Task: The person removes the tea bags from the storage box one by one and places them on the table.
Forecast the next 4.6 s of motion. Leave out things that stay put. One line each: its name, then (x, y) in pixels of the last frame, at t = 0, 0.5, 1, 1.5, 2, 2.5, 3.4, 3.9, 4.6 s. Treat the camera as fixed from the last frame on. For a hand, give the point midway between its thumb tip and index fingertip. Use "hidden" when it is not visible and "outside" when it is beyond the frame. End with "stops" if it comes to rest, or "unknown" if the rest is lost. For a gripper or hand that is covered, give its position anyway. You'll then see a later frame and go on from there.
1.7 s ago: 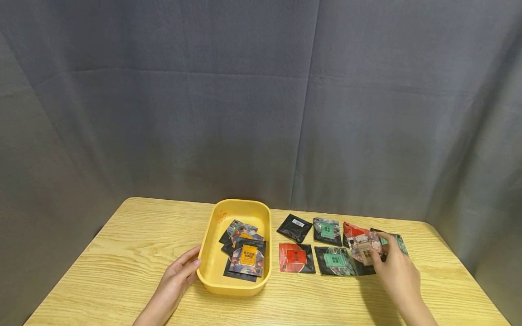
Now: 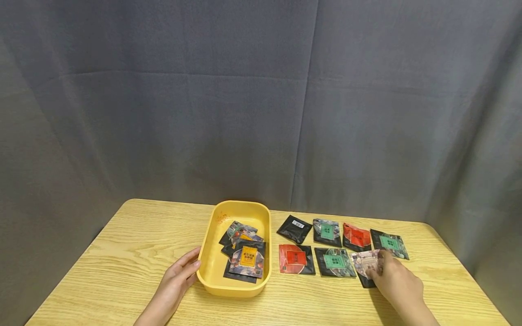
right hand: (369, 257) (366, 258) (352, 251) (333, 246) (306, 245) (280, 246) (247, 246) (238, 253) (241, 258)

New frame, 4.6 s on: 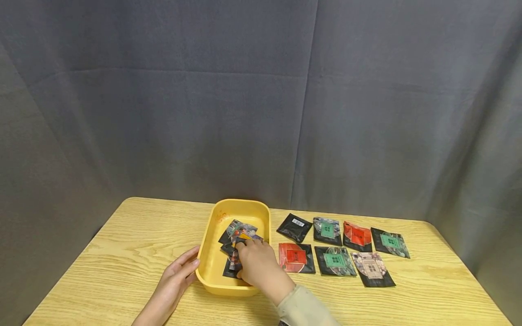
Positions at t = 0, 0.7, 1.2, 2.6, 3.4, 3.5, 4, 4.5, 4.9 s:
black tea bag with orange label: (238, 257) (236, 254) (240, 250) (271, 247) (312, 253) (318, 254) (341, 255) (367, 259) (386, 262)
right hand: (240, 256) (240, 246) (245, 237) (276, 244) (318, 251) (323, 252) (346, 254) (368, 257) (383, 257)

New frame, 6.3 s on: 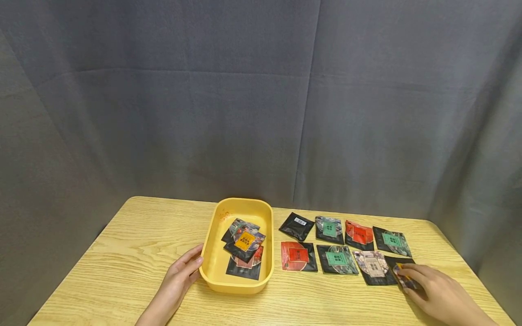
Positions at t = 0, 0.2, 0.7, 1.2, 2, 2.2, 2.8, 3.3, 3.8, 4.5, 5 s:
right hand: (391, 276) (392, 279) (382, 274) (350, 272) (300, 264) (292, 257) (266, 243) (246, 238) (240, 239) (238, 243) (242, 235)

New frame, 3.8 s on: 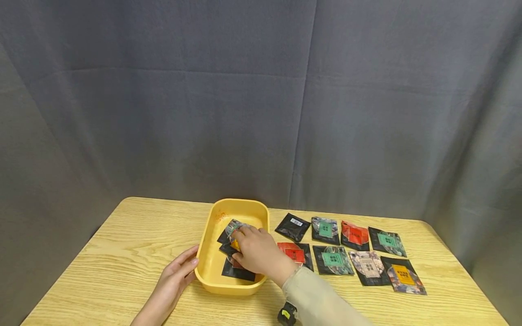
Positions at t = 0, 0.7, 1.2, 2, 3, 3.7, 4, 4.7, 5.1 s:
dark floral tea bag with orange label: (236, 244) (233, 245) (233, 236) (234, 234) (258, 252) (282, 263) (289, 267) (293, 287) (296, 291)
right hand: (236, 240) (234, 244) (238, 236) (237, 231) (265, 247) (286, 257) (290, 263) (284, 298) (284, 297)

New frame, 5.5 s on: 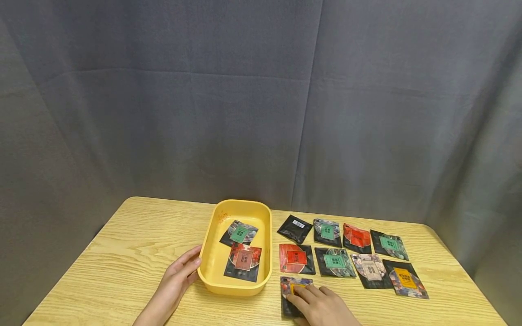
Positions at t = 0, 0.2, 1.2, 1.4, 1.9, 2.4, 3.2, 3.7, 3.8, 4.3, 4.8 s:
right hand: (286, 301) (287, 298) (265, 281) (258, 275) (245, 259) (239, 253) (244, 263) (244, 262) (244, 260) (244, 252) (247, 248)

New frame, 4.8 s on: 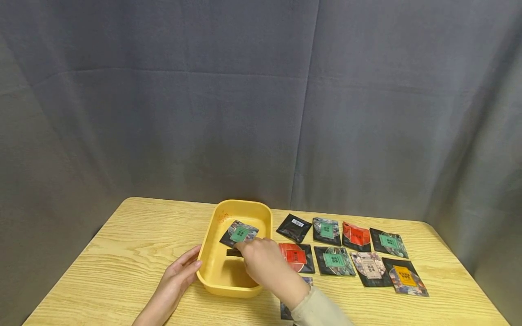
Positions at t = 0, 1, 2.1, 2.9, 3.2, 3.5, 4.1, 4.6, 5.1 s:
black tea bag with reddish-brown label: (241, 253) (238, 265) (279, 285) (321, 296) (330, 295) (334, 295) (332, 298) stops
right hand: (246, 248) (244, 258) (278, 282) (312, 303) (319, 303) (323, 303) (323, 309) (323, 311) (322, 307)

